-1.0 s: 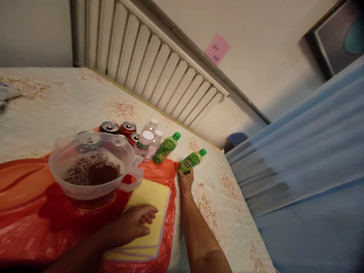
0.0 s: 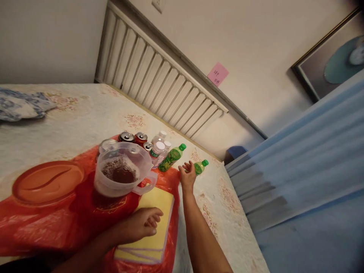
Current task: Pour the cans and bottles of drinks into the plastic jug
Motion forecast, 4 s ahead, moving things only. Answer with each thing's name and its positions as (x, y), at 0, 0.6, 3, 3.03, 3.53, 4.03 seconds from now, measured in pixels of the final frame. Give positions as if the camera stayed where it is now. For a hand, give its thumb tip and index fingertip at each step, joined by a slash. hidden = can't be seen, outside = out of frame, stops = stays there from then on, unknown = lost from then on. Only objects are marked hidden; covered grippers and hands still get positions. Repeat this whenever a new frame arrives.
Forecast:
green tea bottle: (172, 158) (176, 160) (158, 241) (157, 241) (155, 231) hidden
green bottle cap: (183, 147) (190, 150) (148, 213) stops
clear plastic jug: (122, 172) (122, 172) (121, 172) (120, 173) (129, 167) (186, 186)
left hand: (153, 232)/(162, 216) (153, 231)/(161, 215) outside/(155, 239) outside/(155, 238) outside/(147, 229) unknown
right hand: (180, 166)/(188, 161) (177, 158)/(183, 153) (157, 175)/(148, 190) (155, 175)/(149, 190) (171, 155)/(174, 170) (228, 162)/(237, 182)

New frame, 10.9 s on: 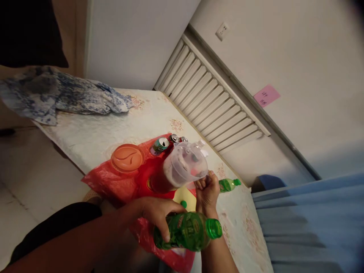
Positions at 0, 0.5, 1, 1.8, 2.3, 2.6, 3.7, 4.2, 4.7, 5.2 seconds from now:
green tea bottle: (186, 231) (187, 235) (192, 244) (198, 231) (201, 224) (202, 225) (208, 220) (207, 229) (245, 213) (234, 197)
green bottle cap: (184, 204) (184, 204) (186, 204) (238, 216) (236, 217) (233, 216) (233, 208) (234, 212) (271, 212) (252, 194)
left hand: (166, 248)/(187, 224) (168, 254)/(187, 230) (171, 261)/(191, 238) unknown
right hand: (209, 170)/(209, 182) (203, 175)/(196, 180) (184, 210)/(185, 200) (234, 218)/(230, 208) (232, 218)/(226, 209) (227, 214)/(227, 215) (208, 232)/(207, 209) (206, 239)/(207, 218) (240, 216)/(244, 212) (231, 198)/(235, 197)

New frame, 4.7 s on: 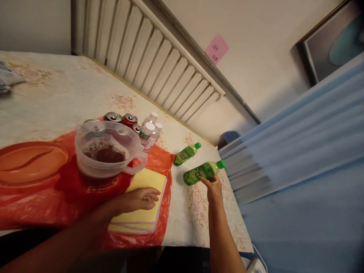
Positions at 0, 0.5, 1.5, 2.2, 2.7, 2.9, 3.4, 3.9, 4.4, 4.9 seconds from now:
green tea bottle: (202, 173) (196, 162) (194, 163) stops
green bottle cap: (222, 165) (210, 154) (206, 155) (206, 155) (205, 154) (204, 154) (202, 153) (202, 153) hidden hidden
right hand: (201, 177)/(204, 171) (195, 164)/(199, 162) (183, 169)/(187, 168) (183, 169)/(187, 168) (183, 170)/(188, 168) (183, 171)/(190, 168) (188, 181)/(190, 177) (205, 179)/(202, 176) (199, 147)/(199, 141) (194, 146)/(192, 142)

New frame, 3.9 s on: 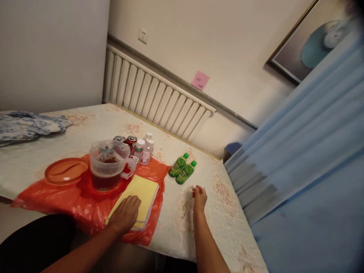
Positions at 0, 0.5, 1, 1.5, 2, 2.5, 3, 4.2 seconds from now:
right hand: (196, 187)/(195, 185) (186, 157)/(187, 152) (185, 157)/(183, 154) (184, 157)/(185, 150) (190, 167)/(191, 162) (192, 167)/(190, 162) (192, 168)/(190, 162) (173, 205)/(172, 200)

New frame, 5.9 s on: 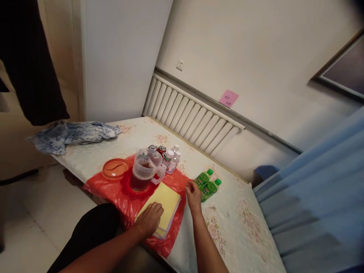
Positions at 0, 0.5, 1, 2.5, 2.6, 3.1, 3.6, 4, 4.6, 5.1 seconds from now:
clear bottle with white and green label: (166, 162) (168, 165) (178, 175) (165, 243) (165, 243) (165, 244) (163, 242) stops
left hand: (157, 217)/(162, 215) (157, 217)/(162, 216) (158, 215)/(162, 215) (161, 264)/(167, 233) (161, 265)/(167, 234) (164, 261)/(166, 237) (163, 254)/(165, 232) (164, 254)/(165, 233) (164, 254)/(164, 233) (164, 253)/(161, 233)
right hand: (187, 187)/(187, 181) (167, 159)/(166, 152) (186, 167)/(186, 159) (205, 216)/(200, 204) (203, 217)/(198, 205) (203, 217)/(198, 205) (201, 218)/(197, 205) (197, 219)/(195, 206) (195, 219)/(193, 207) (194, 221)/(193, 209)

